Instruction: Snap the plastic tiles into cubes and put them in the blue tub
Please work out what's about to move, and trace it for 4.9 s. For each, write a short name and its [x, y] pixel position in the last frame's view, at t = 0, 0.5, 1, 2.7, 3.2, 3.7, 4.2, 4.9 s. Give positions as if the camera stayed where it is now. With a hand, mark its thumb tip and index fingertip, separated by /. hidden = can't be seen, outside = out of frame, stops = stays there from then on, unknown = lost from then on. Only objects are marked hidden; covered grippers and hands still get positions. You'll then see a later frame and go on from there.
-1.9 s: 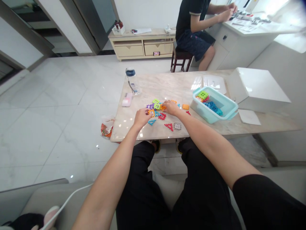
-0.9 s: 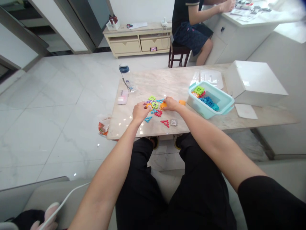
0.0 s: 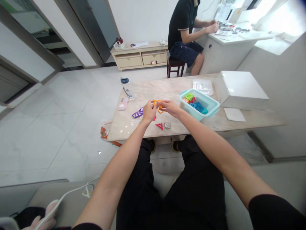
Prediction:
stack of orange square tiles: [155, 104] [166, 105] [163, 106] [166, 112] [161, 109] [162, 111] [167, 110] [168, 113]
orange square tile: [160, 106] [163, 106] [166, 107] hidden hidden hidden hidden hidden
left hand: [157, 104]/[156, 102] [168, 109]/[169, 105] [167, 113]/[162, 99] [166, 118]/[170, 109] [164, 115]/[163, 104] [166, 117]/[165, 107] [173, 117]/[170, 106] [172, 120]/[170, 109]
right hand: [158, 103]/[157, 104] [167, 103]/[166, 104] [165, 105]/[163, 105] [164, 101]/[160, 107] [163, 105]/[159, 108] [161, 105]/[159, 111] [168, 109]/[163, 111] [168, 114]/[162, 114]

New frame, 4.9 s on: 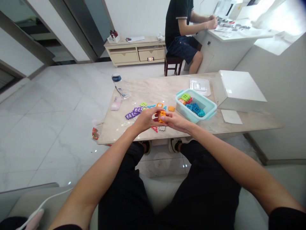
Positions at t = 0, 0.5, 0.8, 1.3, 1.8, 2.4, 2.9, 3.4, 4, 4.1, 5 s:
stack of orange square tiles: [162, 117] [161, 114] [163, 115] [151, 99] [142, 111] [134, 109] [132, 109] [131, 111] [133, 111] [136, 109] [159, 107]
orange square tile: [172, 109] [172, 109] [172, 109] [172, 109] [170, 108] [168, 110] [155, 110] [153, 111] [154, 107] [153, 106] hidden
left hand: [166, 125]/[164, 112] [166, 122]/[163, 109] [167, 123]/[165, 108] [160, 104]/[153, 97] [149, 114]/[144, 109] [141, 110]/[137, 107] [139, 111]/[134, 108] [137, 112]/[133, 109] [141, 114]/[136, 108] [143, 113]/[139, 106] [163, 112]/[159, 102]
right hand: [160, 119]/[155, 118] [163, 110]/[156, 115] [162, 113]/[157, 116] [175, 102]/[173, 105] [172, 112]/[171, 107] [169, 112]/[173, 109] [154, 112]/[159, 110] [153, 114]/[158, 110] [152, 110]/[157, 111] [150, 106]/[153, 108] [160, 106]/[157, 107]

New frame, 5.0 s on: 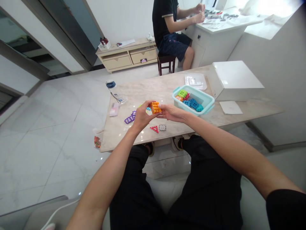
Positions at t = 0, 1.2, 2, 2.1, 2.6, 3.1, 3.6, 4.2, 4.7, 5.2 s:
stack of orange square tiles: [155, 108] [135, 111] [133, 117] [132, 117] [145, 109] [151, 106] [151, 107] [155, 114] [147, 112] [146, 114]
left hand: [160, 112]/[155, 103] [141, 114]/[136, 109] [139, 119]/[135, 116] [139, 119]/[134, 115] [152, 114]/[146, 107] [159, 110]/[153, 103] [160, 109]/[156, 106] [157, 110]/[160, 111] [151, 107]/[153, 110] [148, 112]/[150, 115]
right hand: [157, 107]/[154, 109] [166, 107]/[165, 106] [155, 111]/[154, 108] [153, 110]/[155, 105] [158, 100]/[156, 104] [162, 101]/[160, 105] [160, 106]/[159, 108] [157, 110]/[155, 107] [150, 121]/[147, 103] [143, 122]/[140, 111]

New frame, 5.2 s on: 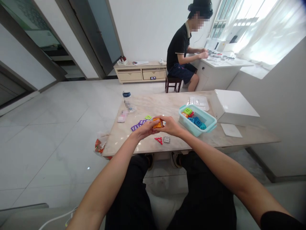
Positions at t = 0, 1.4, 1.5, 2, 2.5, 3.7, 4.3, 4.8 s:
stack of orange square tiles: [158, 123] [158, 122] [158, 122] [158, 124] [157, 125] [168, 123] [161, 124] [150, 125]
left hand: [160, 121]/[160, 125] [161, 122]/[161, 124] [160, 122]/[160, 124] [161, 123]/[162, 123] [160, 125]/[161, 124] [174, 128]/[170, 119] [165, 129]/[161, 122] [151, 131]/[149, 127]
right hand: [154, 130]/[153, 120] [155, 130]/[154, 118] [154, 130]/[154, 117] [155, 131]/[153, 122] [153, 132]/[151, 122] [167, 120]/[162, 122] [160, 121]/[159, 123] [146, 128]/[150, 130]

